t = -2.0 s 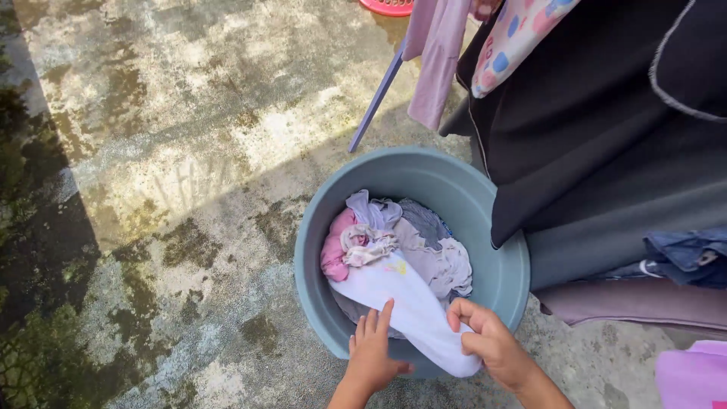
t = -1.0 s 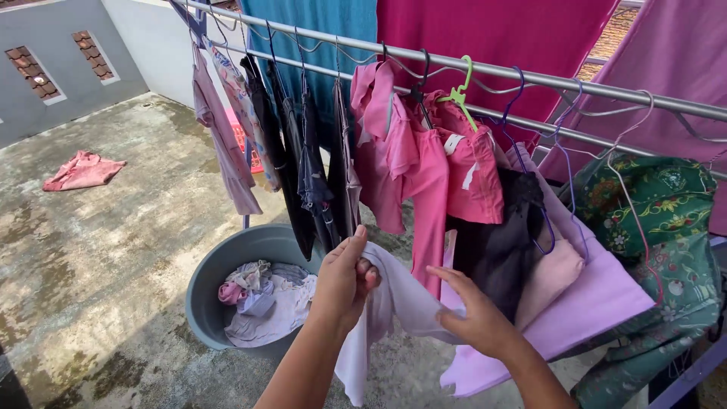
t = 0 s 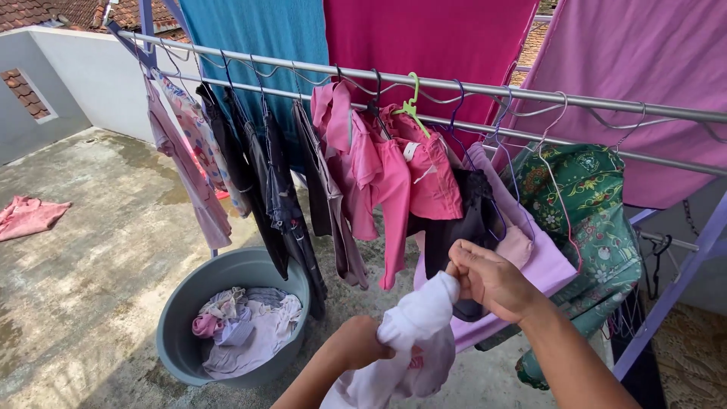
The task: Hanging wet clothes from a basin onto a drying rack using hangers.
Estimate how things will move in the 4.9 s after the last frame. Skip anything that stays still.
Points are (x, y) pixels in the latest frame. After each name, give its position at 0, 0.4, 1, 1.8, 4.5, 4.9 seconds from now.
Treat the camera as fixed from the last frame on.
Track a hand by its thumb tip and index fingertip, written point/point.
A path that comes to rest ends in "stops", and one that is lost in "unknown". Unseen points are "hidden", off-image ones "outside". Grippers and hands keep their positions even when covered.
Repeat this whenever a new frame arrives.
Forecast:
white T-shirt with red collar: (407, 341) (387, 354) (416, 349) (392, 360) hidden (453, 307)
left hand: (390, 355)/(372, 351) (399, 350)/(375, 323) (396, 382)/(390, 351) (336, 305)/(311, 324) unknown
right hand: (455, 250)/(462, 267) (425, 330)/(408, 322) (457, 305)/(444, 299) (495, 298)/(483, 296) (627, 324)/(620, 311) unknown

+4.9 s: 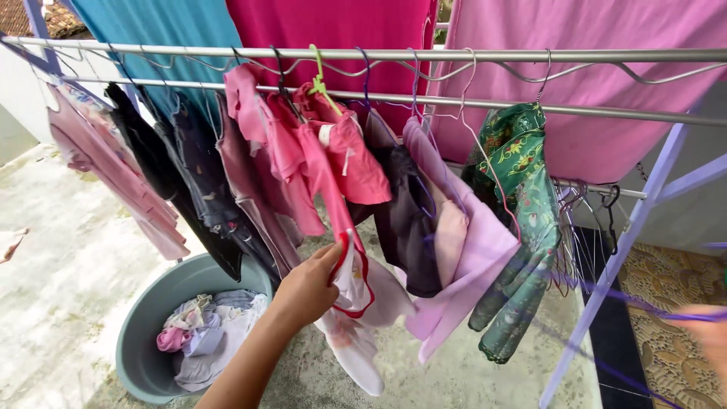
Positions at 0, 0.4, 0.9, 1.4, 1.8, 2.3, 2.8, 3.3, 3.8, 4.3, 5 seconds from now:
white T-shirt with red collar: (358, 312) (303, 362) (306, 360) (363, 374) (451, 369) (495, 375) outside (622, 249) (641, 239) stops
purple hanger: hidden (386, 292) (255, 263) (327, 292) (545, 216) (623, 257) outside (644, 94) hidden hidden hidden
left hand: (329, 291)/(349, 240) (374, 281)/(387, 238) (262, 273)/(237, 262) (308, 286)/(300, 251) (272, 322)/(266, 321) (279, 249)/(298, 256) (451, 225)/(442, 224) (524, 198)/(508, 184) (398, 216)/(387, 207) (185, 378)/(186, 381) (209, 348)/(220, 360)

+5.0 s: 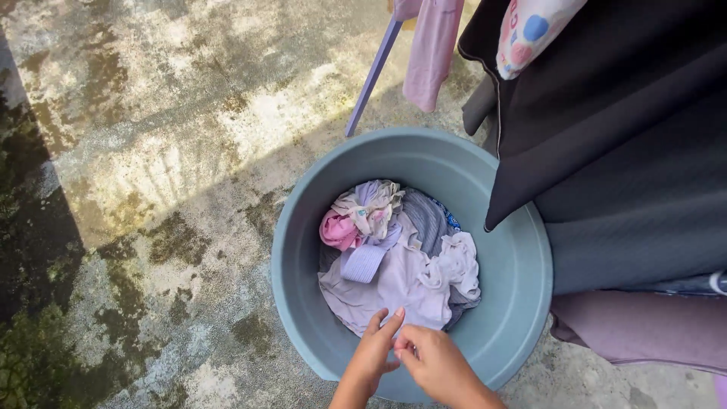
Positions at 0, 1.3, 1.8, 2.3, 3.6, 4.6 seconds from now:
pale pink printed T-shirt: (392, 290) outside hidden hidden hidden hidden
left hand: (398, 311)/(387, 309) outside unknown
right hand: (405, 342)/(406, 348) outside unknown

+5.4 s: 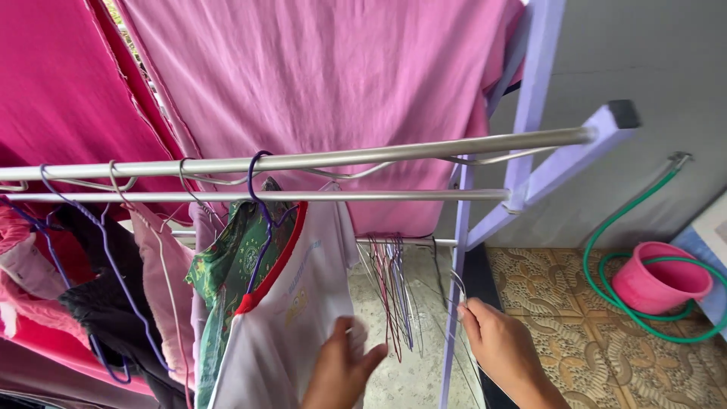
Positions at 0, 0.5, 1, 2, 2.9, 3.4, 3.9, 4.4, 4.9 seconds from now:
pale pink printed T-shirt: (354, 347) (432, 390) (362, 384) (390, 358) (345, 407) (412, 381) (427, 407) (444, 395) (478, 396)
thin wire hanger: (460, 312) (423, 301) (427, 347) (497, 319) (469, 322) (391, 275) (385, 300) (465, 305) (510, 295)
left hand: (387, 351)/(362, 336) (408, 306)/(404, 305) (382, 305)/(368, 320) (441, 346)/(459, 311) (397, 284)/(374, 297) (354, 309)/(343, 318) (385, 306)/(351, 335) (463, 310)/(429, 309) (355, 302)/(356, 298)
right hand: (460, 312)/(467, 323) (463, 306)/(438, 291) (478, 235)/(473, 232) (491, 352)/(467, 343) (423, 368)/(415, 357) (560, 299)/(528, 285) (566, 311)/(546, 293) (487, 338)/(480, 285) (515, 279)/(503, 292)

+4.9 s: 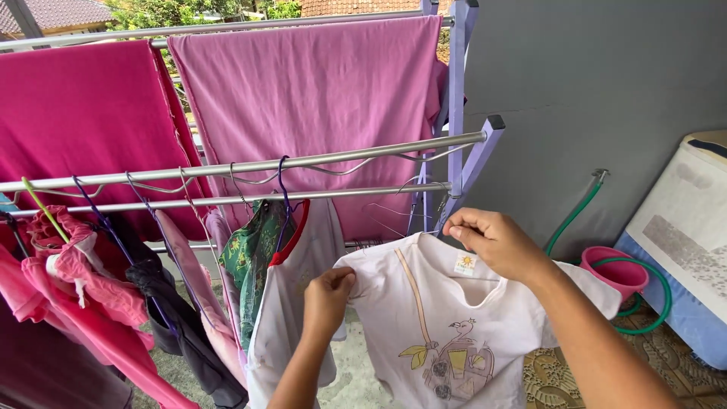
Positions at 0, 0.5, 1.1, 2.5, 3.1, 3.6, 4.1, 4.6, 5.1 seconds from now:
pale pink printed T-shirt: (443, 324) (452, 313) (456, 322) hidden hidden hidden hidden (291, 325) (291, 325)
thin wire hanger: (454, 241) (463, 236) (465, 226) hidden hidden hidden hidden hidden (279, 227)
left hand: (349, 274)/(349, 274) (351, 268)/(348, 277) (293, 247)/(278, 242) outside outside outside outside outside/(106, 408) outside
right hand: (456, 230)/(450, 240) (475, 233)/(465, 229) (477, 227)/(466, 227) outside outside outside outside outside/(10, 379) (203, 346)/(193, 345)

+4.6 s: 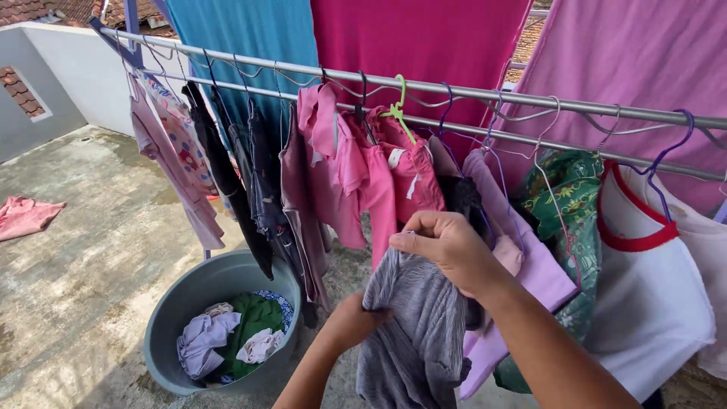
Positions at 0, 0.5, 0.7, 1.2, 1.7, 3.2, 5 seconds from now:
grey striped garment: (411, 329) (446, 343) (467, 332) (401, 345) (438, 330) (458, 367) (486, 339)
left hand: (390, 311)/(384, 292) (423, 357)/(400, 305) (423, 340)/(420, 351) (411, 260)/(426, 258) (426, 354)/(411, 319) (484, 329)/(473, 327) (493, 342)/(476, 342)
right hand: (394, 240)/(401, 247) (488, 277)/(471, 271) (514, 262)/(500, 253) (417, 364)/(414, 352) (415, 263)/(409, 260) (493, 363)/(488, 344) outside

